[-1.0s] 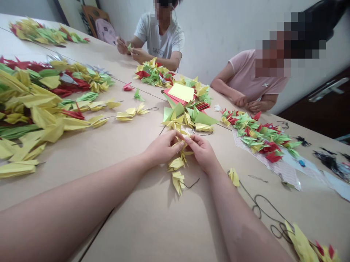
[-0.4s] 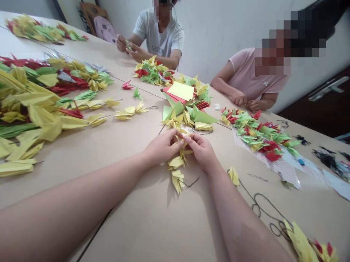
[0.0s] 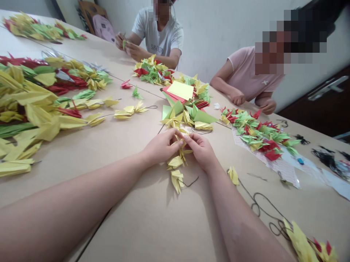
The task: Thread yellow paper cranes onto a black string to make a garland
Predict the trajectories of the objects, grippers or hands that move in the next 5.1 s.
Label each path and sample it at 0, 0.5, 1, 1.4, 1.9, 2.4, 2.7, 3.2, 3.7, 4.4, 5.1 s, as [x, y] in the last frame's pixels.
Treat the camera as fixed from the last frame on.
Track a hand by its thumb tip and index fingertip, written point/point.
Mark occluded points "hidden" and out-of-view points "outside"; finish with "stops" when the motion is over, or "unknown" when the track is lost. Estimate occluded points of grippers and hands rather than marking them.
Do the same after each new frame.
right hand: [184, 136]/[185, 142] [184, 136]/[185, 142] [184, 136]/[185, 142] [184, 136]/[185, 142] [183, 136]/[185, 143] [185, 136]/[187, 142] [184, 136]/[186, 143] [185, 137]/[187, 141] [186, 139]/[185, 138] [188, 139]/[188, 137] [191, 138]/[193, 141]

